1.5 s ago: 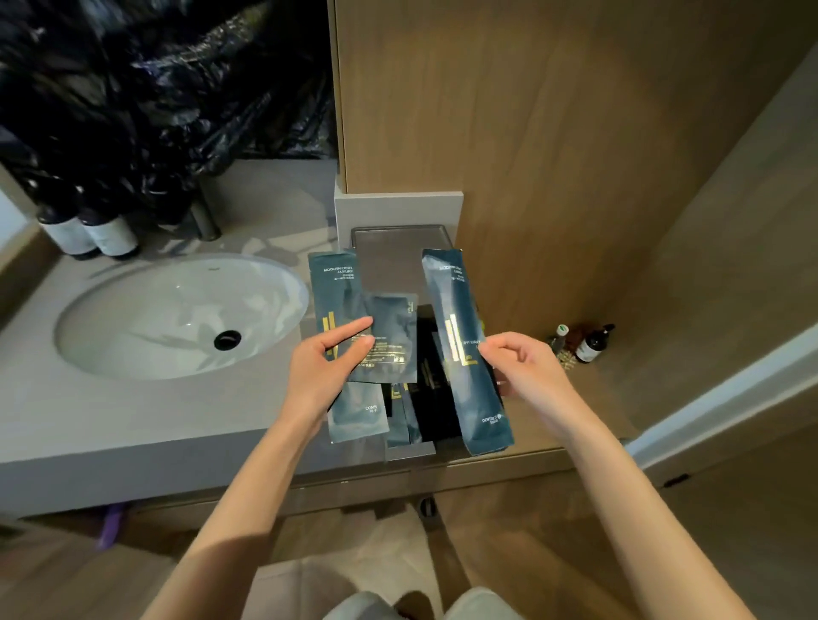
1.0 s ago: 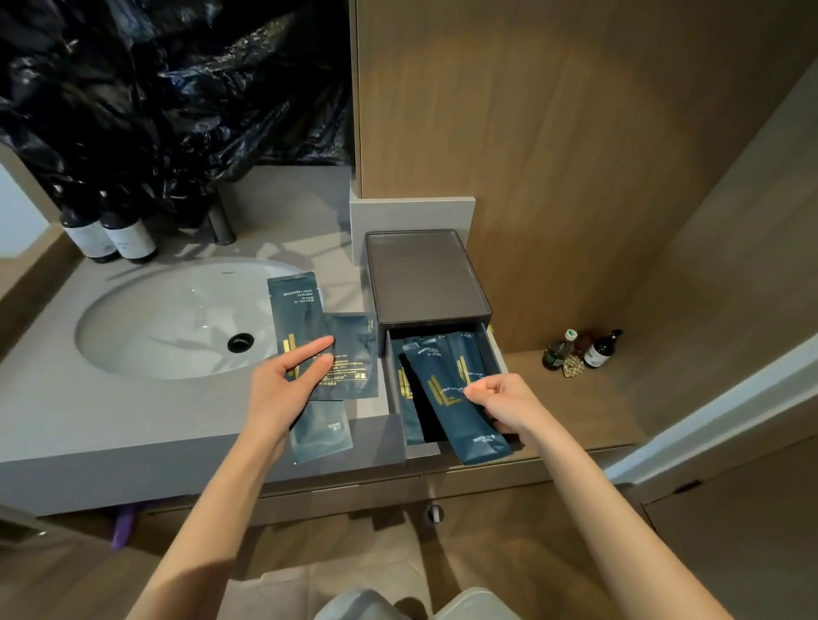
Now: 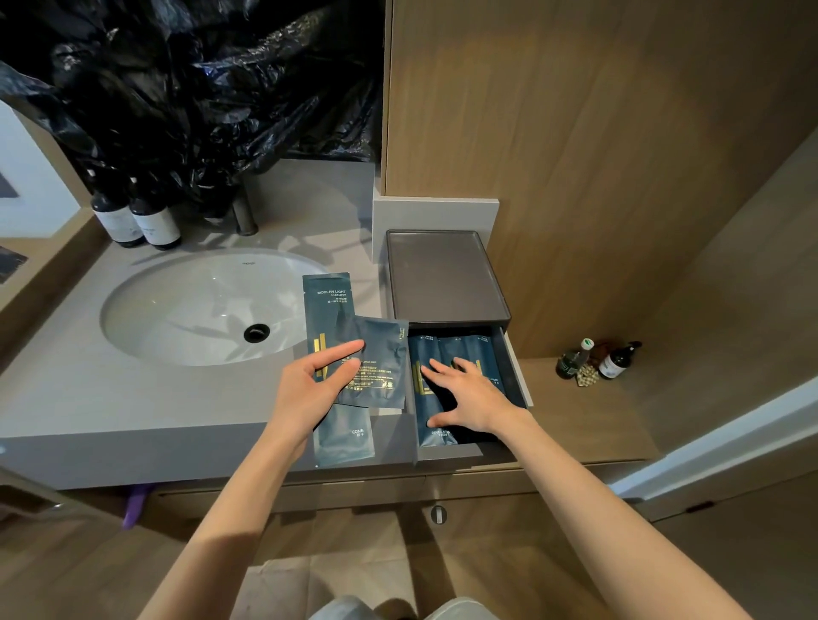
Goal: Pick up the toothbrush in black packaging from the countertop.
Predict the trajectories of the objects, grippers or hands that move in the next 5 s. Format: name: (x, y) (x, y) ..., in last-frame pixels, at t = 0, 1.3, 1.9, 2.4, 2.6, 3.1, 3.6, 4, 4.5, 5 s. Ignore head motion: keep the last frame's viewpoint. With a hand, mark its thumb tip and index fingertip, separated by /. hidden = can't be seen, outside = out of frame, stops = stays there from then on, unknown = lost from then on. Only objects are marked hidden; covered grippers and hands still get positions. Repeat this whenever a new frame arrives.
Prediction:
long teal amenity packet: (429, 387) hidden hidden (487, 377) stops
long teal amenity packet: (336, 368) (450, 387) (440, 390) (472, 397) (473, 385) (478, 382) (471, 376) stops
small square teal sachet: (373, 363) (472, 355) (489, 376) (533, 395) (535, 388) (530, 378) (527, 377) (523, 375) (487, 383) (489, 408)
left hand: (360, 359)/(363, 339) (457, 352)/(458, 373) (441, 367)/(452, 382) (463, 387)/(466, 374) (455, 373)/(463, 363) (473, 375)/(458, 343) (492, 434)/(479, 375) (474, 433)/(471, 366) (469, 383)/(453, 367) (467, 407)/(463, 404)
right hand: (426, 421)/(422, 364) (475, 373)/(478, 380) (510, 365)/(505, 359) (552, 397)/(542, 395) (555, 390)/(547, 387) (549, 379)/(543, 377) (546, 376)/(539, 376) (542, 372)/(539, 369) (509, 378)/(513, 366) (535, 414)/(526, 395)

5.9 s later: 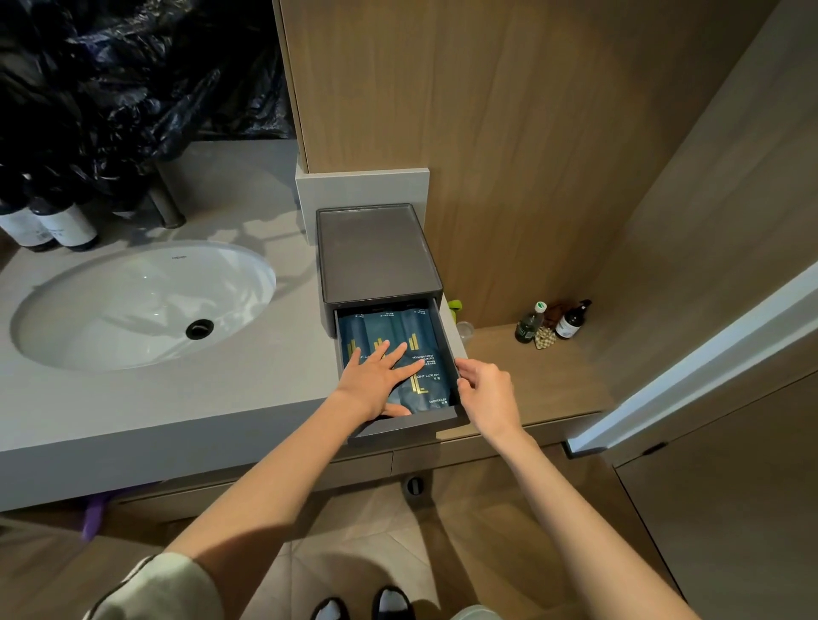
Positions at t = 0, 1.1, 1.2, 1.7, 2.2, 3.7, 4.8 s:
left hand: (409, 409)/(422, 356) outside outside outside outside outside outside
right hand: (463, 379)/(455, 358) outside outside outside outside outside outside

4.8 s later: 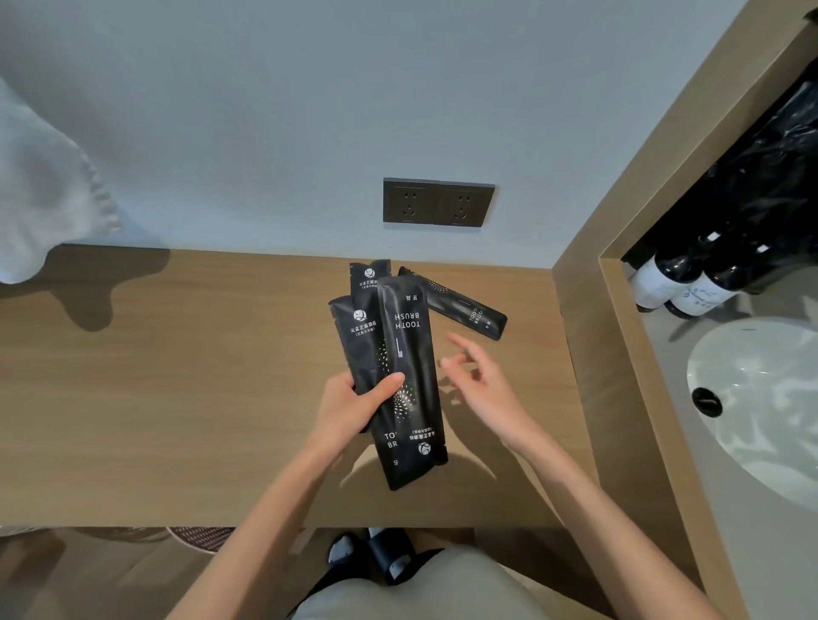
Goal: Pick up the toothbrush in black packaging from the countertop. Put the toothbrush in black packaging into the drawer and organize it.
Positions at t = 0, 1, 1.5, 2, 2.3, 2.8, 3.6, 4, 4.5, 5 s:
black toothbrush packet: (374, 335) (339, 316) (319, 363) (436, 560) outside outside outside outside outside outside
black toothbrush packet: (376, 391) (340, 358) (317, 430) outside outside outside outside outside outside outside
black toothbrush packet: (412, 372) (373, 338) (365, 401) outside outside outside outside outside outside outside
black toothbrush packet: (452, 304) (443, 314) (459, 370) outside outside outside outside outside outside outside
left hand: (402, 375)/(397, 377) (364, 344)/(361, 347) (352, 402)/(349, 407) outside outside outside outside outside outside outside
right hand: (440, 360)/(444, 329) (458, 325)/(462, 328) (465, 395)/(459, 385) outside outside outside outside outside outside outside

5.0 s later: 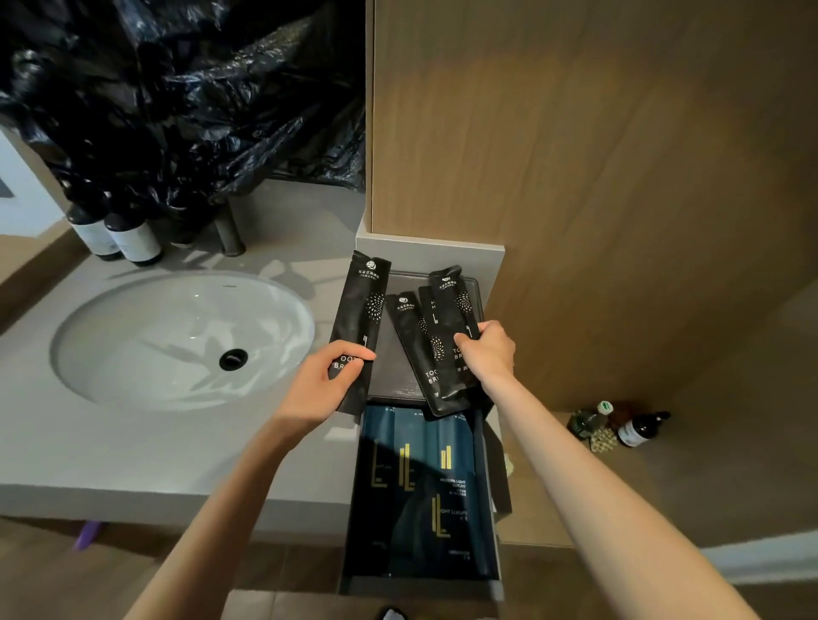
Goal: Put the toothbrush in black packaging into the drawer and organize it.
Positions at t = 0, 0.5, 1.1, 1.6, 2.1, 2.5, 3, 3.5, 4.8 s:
black toothbrush packet: (358, 332) (296, 380) (314, 479) (323, 480) (322, 485) (321, 480) (296, 472) (389, 492) (418, 497)
black toothbrush packet: (460, 332) (459, 387) (442, 546) (396, 487) (375, 487) stops
left hand: (357, 360)/(374, 358) (307, 414)/(332, 406) (344, 518)/(343, 497) (355, 514)/(351, 493) (355, 515)/(351, 494) (355, 514)/(351, 492) (318, 502)/(329, 497) (374, 514)/(366, 487) (379, 517)/(359, 454)
right hand: (456, 334)/(469, 333) (472, 391)/(469, 389) (455, 539)/(455, 540) (412, 479)/(409, 480) (389, 487)/(397, 485) (384, 562)/(379, 454) (387, 480)/(381, 441) (406, 434)/(409, 418) (435, 510)/(434, 492)

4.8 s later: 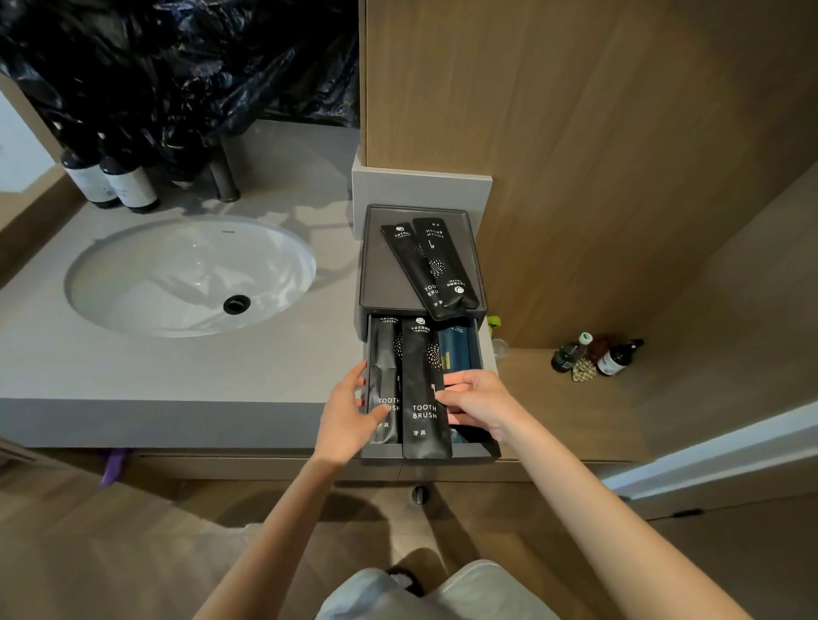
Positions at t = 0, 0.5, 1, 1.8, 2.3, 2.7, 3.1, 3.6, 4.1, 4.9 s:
black toothbrush packet: (423, 387) (427, 387) (403, 380) stops
black toothbrush packet: (413, 271) (413, 271) (413, 271) (413, 271) (413, 271) (421, 259) (424, 260) (376, 250) (403, 285) (422, 358)
black toothbrush packet: (444, 263) (444, 263) (444, 263) (444, 263) (444, 263) (442, 263) (444, 260) (452, 244) (462, 305) (453, 294)
left hand: (389, 408)/(368, 361) (385, 405)/(367, 360) (384, 403)/(366, 360) (386, 403)/(367, 358) (388, 303)/(380, 275) (423, 272)/(393, 252) (421, 275)/(401, 267) (358, 275)/(359, 285) (363, 295)/(365, 306) (379, 345)/(380, 354)
right hand: (438, 398)/(436, 385) (442, 397)/(439, 384) (421, 385)/(423, 367) (402, 417)/(399, 350) (453, 285)/(444, 270) (435, 275)/(456, 253) (434, 278)/(462, 253) (465, 274)/(483, 252) (469, 311)/(475, 294) (489, 276)/(489, 250)

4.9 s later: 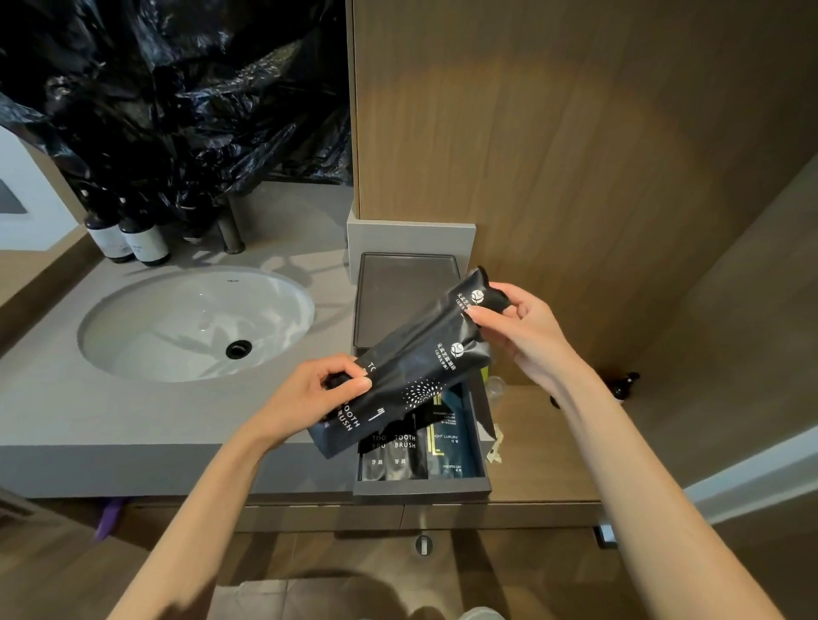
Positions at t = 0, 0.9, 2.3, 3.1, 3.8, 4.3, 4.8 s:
black toothbrush packet: (400, 390) (338, 377) (345, 388) (356, 387) (417, 437) (458, 417) (459, 417)
black toothbrush packet: (428, 332) (451, 445) (423, 420) (433, 400) stops
left hand: (369, 382)/(370, 391) (324, 379)/(326, 388) (330, 388)/(332, 399) (343, 388)/(345, 397) (407, 420)/(409, 429) (449, 398)/(447, 402) (453, 433)/(438, 380)
right hand: (467, 316)/(468, 292) (454, 383)/(449, 380) (447, 438)/(448, 386) (415, 435)/(418, 388) (476, 409)/(470, 387) (477, 405)/(468, 391) (472, 427)/(470, 393)

